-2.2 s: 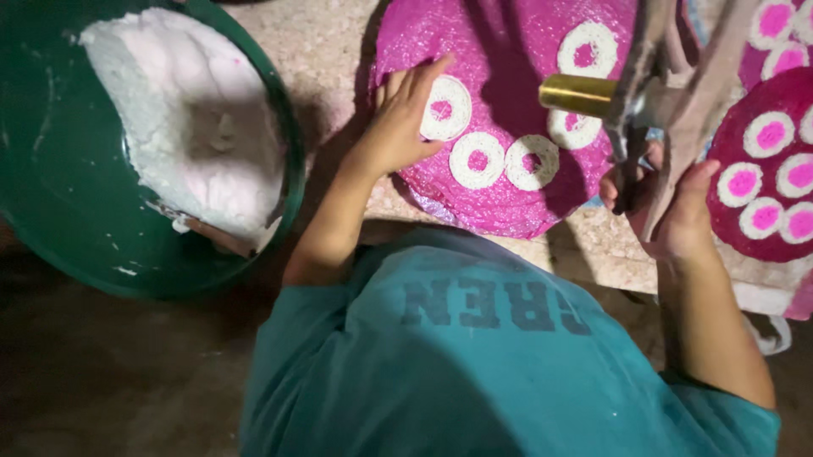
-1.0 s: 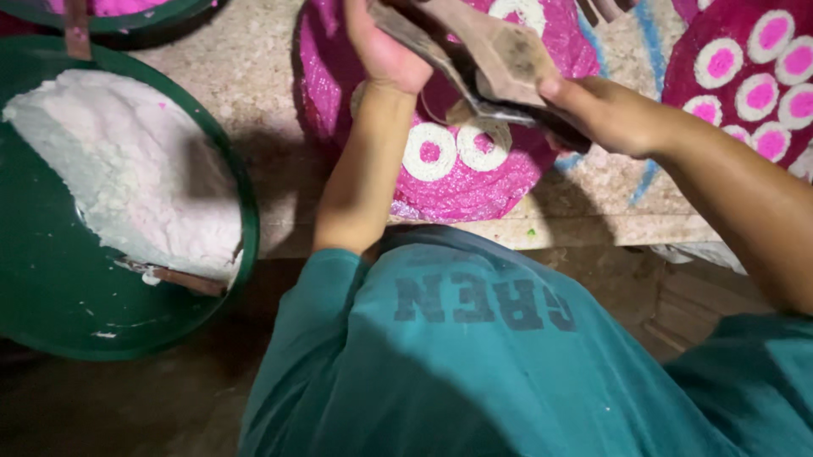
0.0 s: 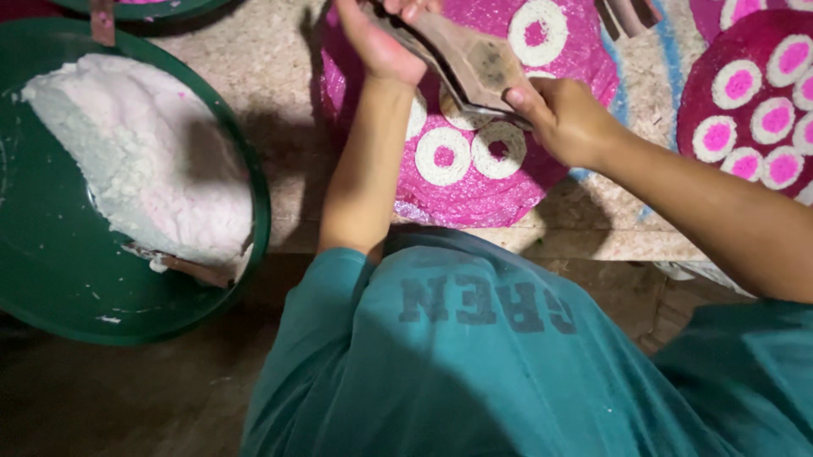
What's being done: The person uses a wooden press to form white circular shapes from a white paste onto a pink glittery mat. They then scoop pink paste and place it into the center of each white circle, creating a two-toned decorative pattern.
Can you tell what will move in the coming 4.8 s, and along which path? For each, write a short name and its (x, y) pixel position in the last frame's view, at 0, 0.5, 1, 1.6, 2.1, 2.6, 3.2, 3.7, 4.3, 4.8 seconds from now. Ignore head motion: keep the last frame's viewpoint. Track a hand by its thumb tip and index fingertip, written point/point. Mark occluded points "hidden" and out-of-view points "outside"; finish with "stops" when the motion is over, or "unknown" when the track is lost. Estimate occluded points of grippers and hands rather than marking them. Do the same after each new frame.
wooden press with brass nozzle: (476, 70) (642, 59) (693, 102) (442, 331) (231, 406) outside outside outside outside outside
thin white guide ring: (468, 101) (466, 96) (471, 24) (268, 42) stops
wooden-handled spatula coated in white paste: (182, 265) (182, 265) (182, 265) (182, 265) (182, 265) (182, 265) (28, 229) (70, 233) (15, 227) outside
right hand: (514, 92)/(526, 114) (684, 91)/(658, 129) (731, 166)/(653, 157) (512, 339)/(561, 263) outside/(364, 389) outside (27, 253)/(4, 239) (81, 269)/(44, 261) outside (2, 278)/outside

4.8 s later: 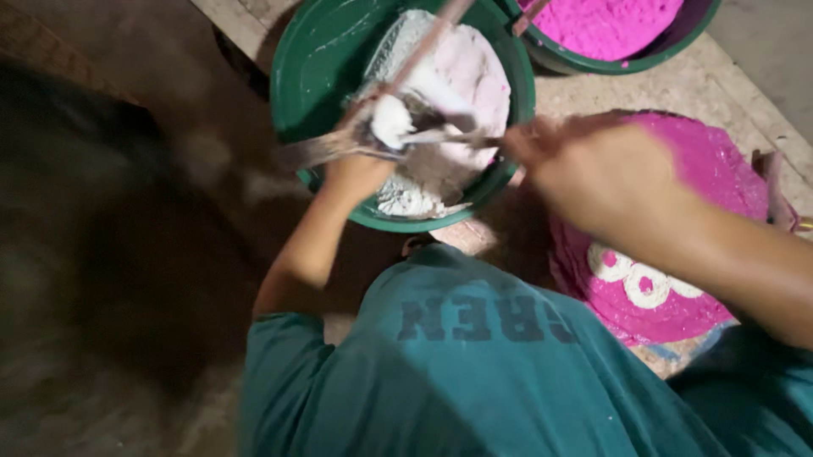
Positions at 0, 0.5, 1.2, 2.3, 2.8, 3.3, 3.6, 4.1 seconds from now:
wooden press with brass nozzle: (381, 124) (399, 119) (335, 87) (344, 66) (419, 116) (558, 242) (606, 264) (723, 313)
wooden-handled spatula coated in white paste: (457, 137) (429, 128) (426, 91) (454, 63) (437, 130) (423, 185) stops
left hand: (410, 148)/(402, 104) (429, 151)/(420, 90) (369, 67)/(348, 24) (331, 120)/(336, 89) (409, 166)/(430, 163) (566, 241)/(562, 234) (584, 287)/(600, 275) (571, 148)/(576, 133)
right hand: (548, 168)/(511, 133) (463, 152)/(458, 136) (466, 139)/(456, 111) (484, 84)/(480, 56) (560, 85)/(539, 1) (619, 277)/(643, 255) (626, 307)/(675, 247) (685, 372)/(681, 316)

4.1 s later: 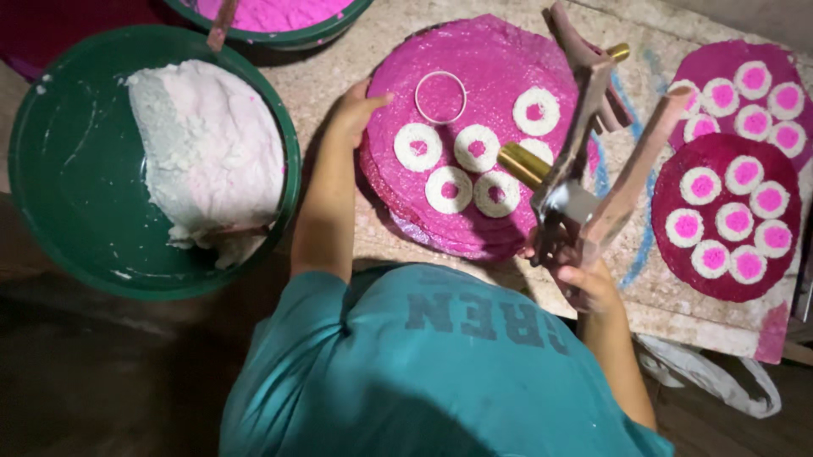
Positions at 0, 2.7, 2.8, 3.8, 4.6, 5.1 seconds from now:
wooden press with brass nozzle: (574, 197) (458, 152) (460, 156) (642, 167) (497, 111) (497, 99)
thin white guide ring: (441, 98) hidden hidden (468, 123) (470, 134) (470, 134)
right hand: (564, 275)/(548, 215) (486, 171)/(493, 194) (497, 173)/(505, 201) (691, 216)/(623, 213) (534, 119)/(537, 151) (526, 112)/(542, 135)

